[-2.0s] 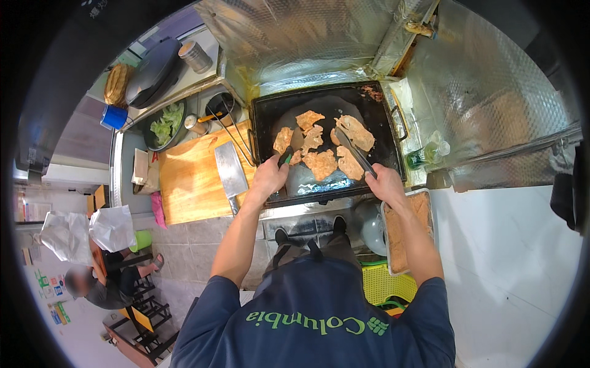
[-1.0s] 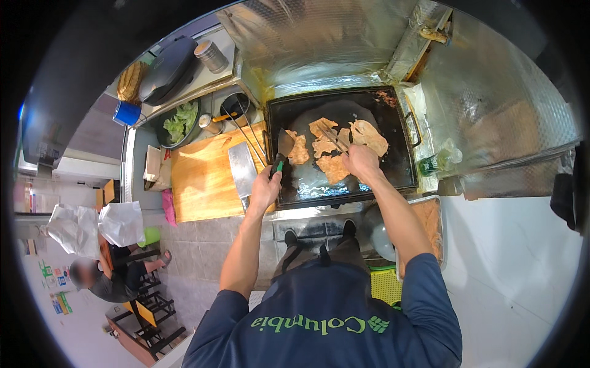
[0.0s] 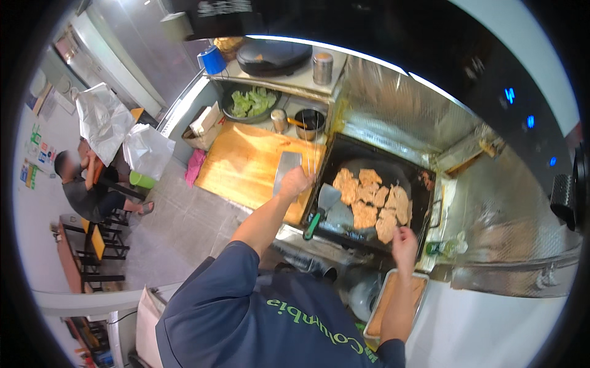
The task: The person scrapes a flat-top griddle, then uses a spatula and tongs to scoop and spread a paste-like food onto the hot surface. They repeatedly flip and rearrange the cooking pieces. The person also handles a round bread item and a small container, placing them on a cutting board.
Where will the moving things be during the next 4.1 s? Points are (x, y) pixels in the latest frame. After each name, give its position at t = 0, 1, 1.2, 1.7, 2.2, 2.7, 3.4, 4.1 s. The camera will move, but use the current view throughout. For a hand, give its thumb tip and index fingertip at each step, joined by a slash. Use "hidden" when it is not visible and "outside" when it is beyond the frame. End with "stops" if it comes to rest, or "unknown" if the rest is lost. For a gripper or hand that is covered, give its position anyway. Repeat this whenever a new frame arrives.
long metal tongs: (309, 156) (307, 188) (306, 196) (268, 132) (265, 71) (243, 152) (299, 144) hidden
black electric pan lid: (274, 55) (274, 55) (274, 55) (274, 55) (289, 29) (279, 55) stops
round flatbread bun: hidden hidden hidden hidden (276, 47) (257, 131) (257, 159) (259, 160)
left hand: (312, 177)/(302, 176) outside outside (271, 59)/(270, 54) (279, 22)/(278, 19) (266, 97)/(267, 91) (251, 176)/(255, 168) (270, 196)/(274, 189)
right hand: (395, 229)/(399, 231) (312, 226)/(303, 233) (307, 237)/(297, 243) (277, 182)/(274, 182) (269, 85)/(264, 89) (260, 201)/(258, 207) (299, 179)/(307, 182) (350, 205)/(357, 206)

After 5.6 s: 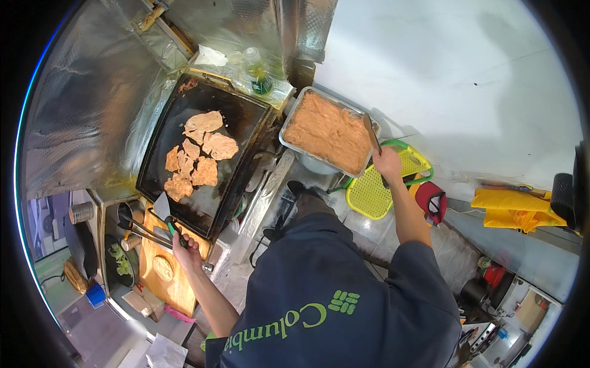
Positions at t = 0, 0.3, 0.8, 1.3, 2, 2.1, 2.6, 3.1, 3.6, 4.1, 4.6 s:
green-handled spatula: (167, 216) (171, 207) (175, 213) (203, 195) (191, 187) (195, 187) (189, 188) (186, 193) (190, 190) (189, 196) (181, 212)
metal tongs: (374, 141) (361, 135) (355, 134) (229, 156) (219, 153) (218, 158) (219, 151) (217, 159) (237, 161) (224, 159) (231, 148)
broad meat slice: (205, 172) (205, 172) (205, 172) (211, 180) (208, 183) (208, 184) (195, 190) stops
left hand: (175, 232)/(180, 227) (177, 224)/(183, 220) (188, 224)/(193, 222) (210, 211)/(213, 217) (201, 199)/(207, 204) (204, 199)/(211, 205) (197, 203)/(203, 210) (196, 207)/(204, 211) (199, 204)/(207, 209) (199, 210)/(206, 214) (193, 225)/(197, 222)
right hand: (375, 150)/(380, 156) (362, 145)/(368, 148) (357, 139)/(357, 146) (245, 157)/(253, 157) (237, 153)/(243, 149) (239, 155)/(244, 151) (238, 151)/(244, 145) (237, 160)/(243, 155) (240, 165)/(249, 168) (242, 165)/(247, 157) (249, 155)/(257, 148)

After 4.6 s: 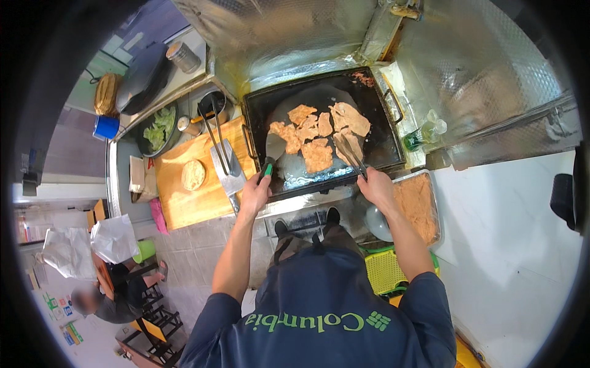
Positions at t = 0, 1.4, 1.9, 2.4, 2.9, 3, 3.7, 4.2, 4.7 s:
green-handled spatula: (271, 157) (306, 155) (268, 169) stops
metal tongs: (352, 156) (363, 161) (370, 109) (419, 92) stops
green-labelled oil bottle: (423, 134) (423, 134) (423, 134) (423, 134) (423, 134) (423, 134) (327, 181) (375, 175) (425, 133)
left hand: (268, 176)/(269, 176) (299, 172)/(300, 179) (266, 198)/(259, 180) (259, 215)/(249, 205) (267, 227)/(260, 218) (271, 227)/(265, 218) (283, 226)/(278, 215) (279, 228)/(275, 218) (273, 205)/(263, 185)
right hand: (362, 176)/(370, 178) (369, 182)/(377, 183) (380, 135)/(393, 127) (427, 85)/(421, 76) (396, 158)/(404, 163) (408, 148)/(417, 148) (320, 163)/(315, 170) (369, 162)/(371, 164) (418, 132)/(429, 128)

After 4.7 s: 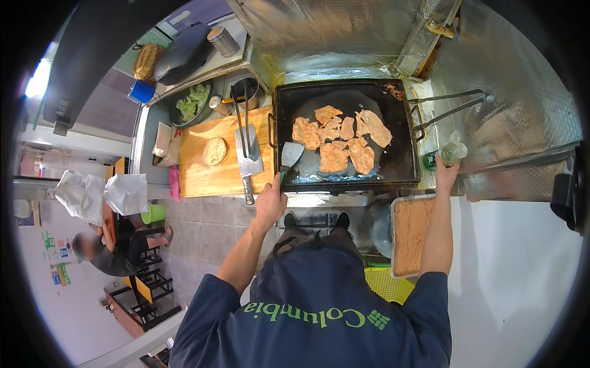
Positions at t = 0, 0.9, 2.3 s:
green-handled spatula: (288, 163) (306, 162) (306, 162)
steel cleaver: (248, 154) (248, 154) (216, 181)
left hand: (283, 195)/(277, 174) (229, 157)/(219, 140) (228, 167)/(219, 147)
right hand: (438, 154)/(450, 152) (267, 199)/(269, 185) (224, 199)/(230, 205)

